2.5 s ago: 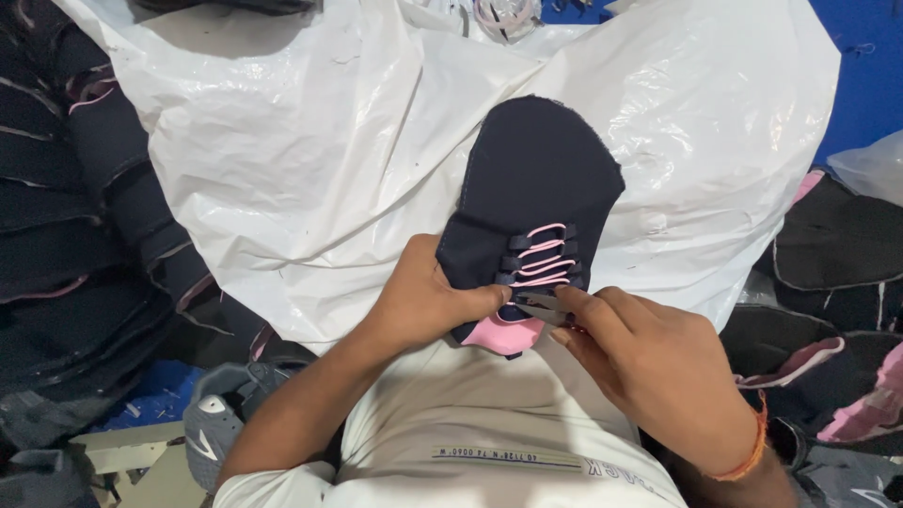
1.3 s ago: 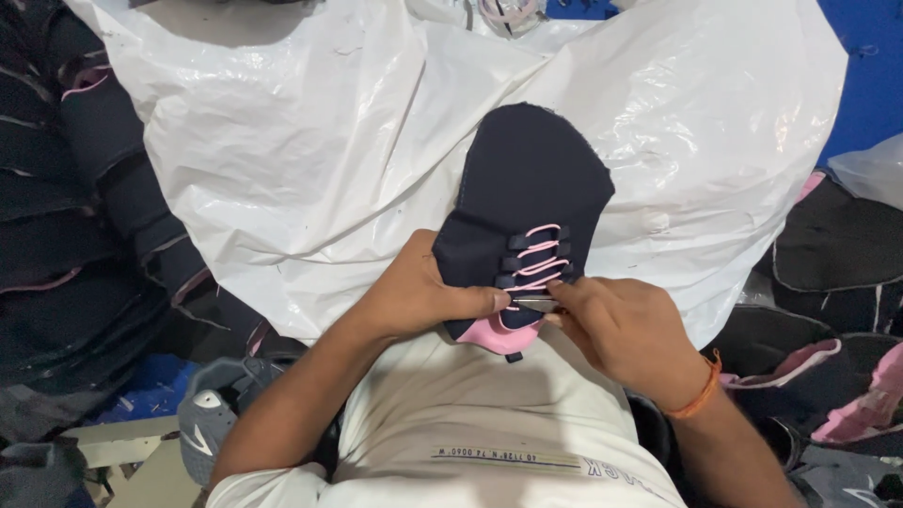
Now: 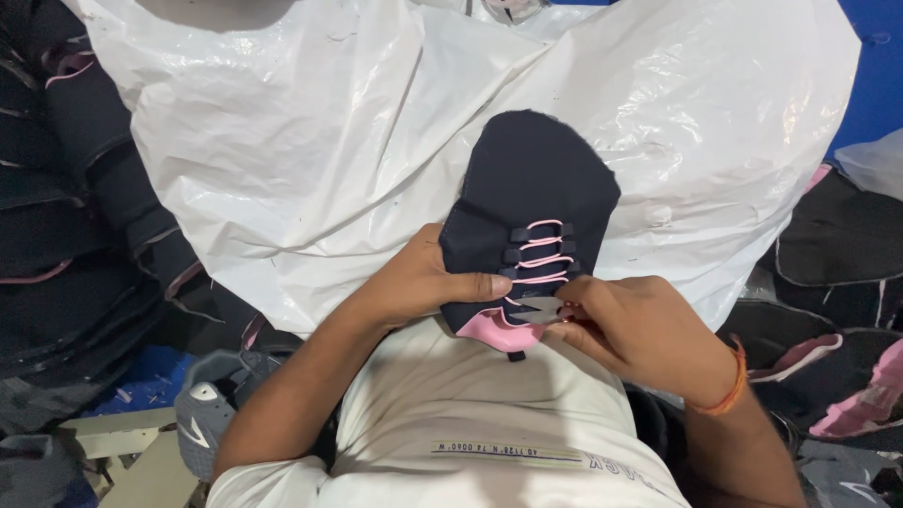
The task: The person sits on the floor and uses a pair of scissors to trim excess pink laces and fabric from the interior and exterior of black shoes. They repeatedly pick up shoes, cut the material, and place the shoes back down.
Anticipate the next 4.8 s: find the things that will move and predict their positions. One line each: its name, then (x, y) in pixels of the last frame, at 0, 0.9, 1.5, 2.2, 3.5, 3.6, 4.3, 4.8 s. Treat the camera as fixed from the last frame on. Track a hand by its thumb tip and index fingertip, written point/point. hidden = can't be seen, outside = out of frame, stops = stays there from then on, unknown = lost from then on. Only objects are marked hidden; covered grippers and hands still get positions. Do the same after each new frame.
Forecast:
red-handled thread snips: (547, 309) (552, 274) (514, 270) (694, 185) (730, 235) (738, 231) (785, 202) (791, 212)
black shoe upper with pink laces: (529, 229) (530, 228) (526, 225) (502, 223) (575, 224) (577, 219) (605, 238) (593, 260)
left hand: (502, 291)/(514, 263) (447, 214)/(451, 219) (450, 230)/(449, 240) (334, 195)/(356, 216) (506, 245)/(525, 211) (508, 240)/(526, 202) (535, 294)/(503, 319) (529, 317)/(508, 334)
right hand: (554, 338)/(572, 306) (541, 298)/(571, 253) (506, 295)/(537, 254) (652, 209)/(686, 181) (661, 238)/(657, 211) (662, 225)/(671, 187) (769, 244)/(728, 167) (691, 229)/(726, 165)

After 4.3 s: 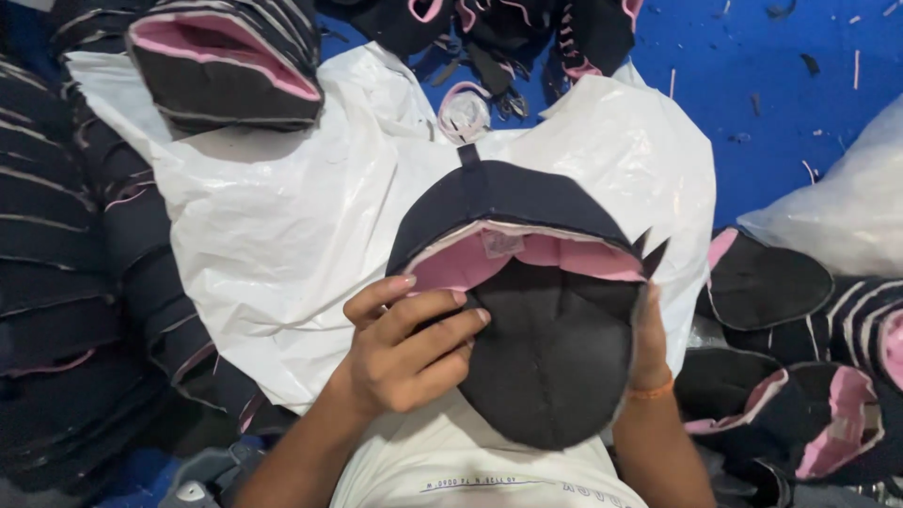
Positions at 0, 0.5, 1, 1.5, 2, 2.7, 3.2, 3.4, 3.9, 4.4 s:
red-handled thread snips: (650, 260) (645, 261) (620, 261) (566, 281) (557, 282) (549, 274) (864, 35) outside hidden hidden
black shoe upper with pink laces: (525, 296) (515, 311) (504, 291) (485, 315) (471, 317) (467, 309) (511, 251) outside hidden hidden
black shoe upper with pink laces: (595, 34) (595, 34) (595, 34) (595, 34) (595, 34) (595, 34) (595, 34) (595, 34) (595, 34) outside
left hand: (472, 338)/(449, 362) (469, 359)/(455, 376) (463, 347)/(506, 310) (497, 284)/(511, 262) (481, 274)/(496, 259) (497, 284)/(494, 251) (463, 287)/(489, 259) (426, 278)/(444, 263) (429, 279)/(452, 253) (406, 250)/(417, 236)
right hand: (646, 289)/(610, 241) (584, 282)/(597, 235) (578, 256)/(583, 256) (537, 292)/(543, 281) (522, 276)/(526, 267) (519, 272)/(518, 264) (577, 203)/(574, 193) outside (607, 85)/(599, 83) (598, 57)/(630, 40)

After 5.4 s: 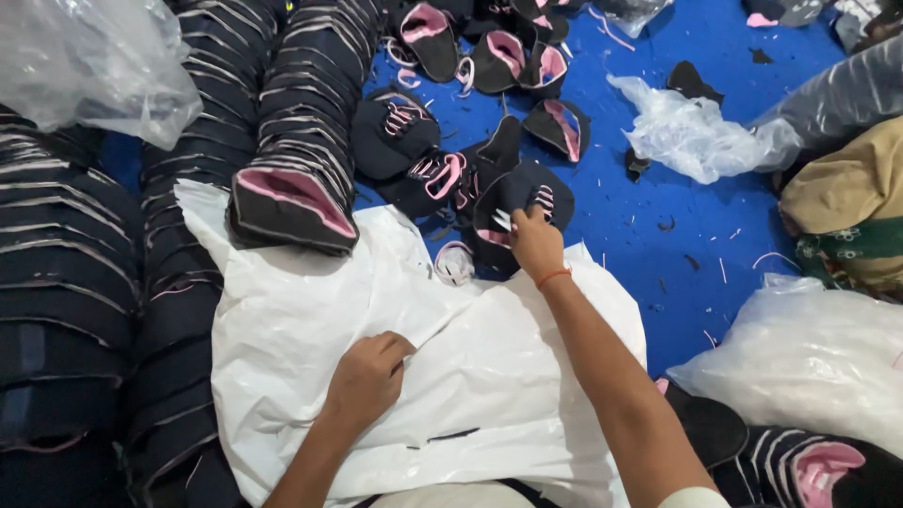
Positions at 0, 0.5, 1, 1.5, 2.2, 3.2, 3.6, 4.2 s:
red-handled thread snips: (506, 222) (510, 214) (612, 260) (568, 331) (605, 338) (579, 362) (576, 366) (540, 373)
black shoe upper with pink laces: (522, 206) (518, 205) (509, 236) (464, 337) (498, 306) (485, 343) (485, 343) (475, 346)
left hand: (397, 365)/(409, 354) (396, 366)/(405, 358) (417, 360)/(398, 299) (418, 349)/(426, 342) (401, 362)/(381, 340) (435, 391)/(442, 383) (452, 409)/(455, 380) (462, 431)/(463, 393)
right hand: (511, 236)/(513, 227) (504, 225)/(523, 218) (584, 257)/(580, 244) (562, 351)/(538, 349) (598, 349)/(568, 336) (561, 384)/(530, 338) (553, 383)/(527, 338) (527, 375)/(535, 356)

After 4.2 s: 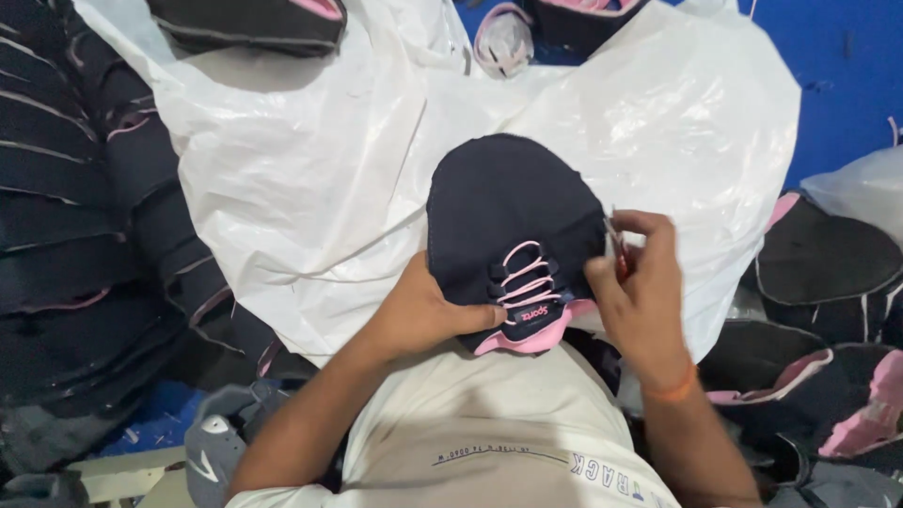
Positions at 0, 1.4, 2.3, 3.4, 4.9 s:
red-handled thread snips: (618, 251) (541, 323) (542, 337) (529, 335) (682, 228)
black shoe upper with pink laces: (515, 243) (513, 249) (505, 253) (501, 251) (563, 274)
left hand: (499, 318)/(507, 271) (494, 323)/(495, 291) (486, 330)/(494, 275) (483, 323)/(492, 266) (515, 275)/(527, 271)
right hand: (599, 252)/(616, 226) (547, 351)/(552, 312) (544, 364)/(552, 325) (530, 357)/(548, 333) (631, 264)/(628, 228)

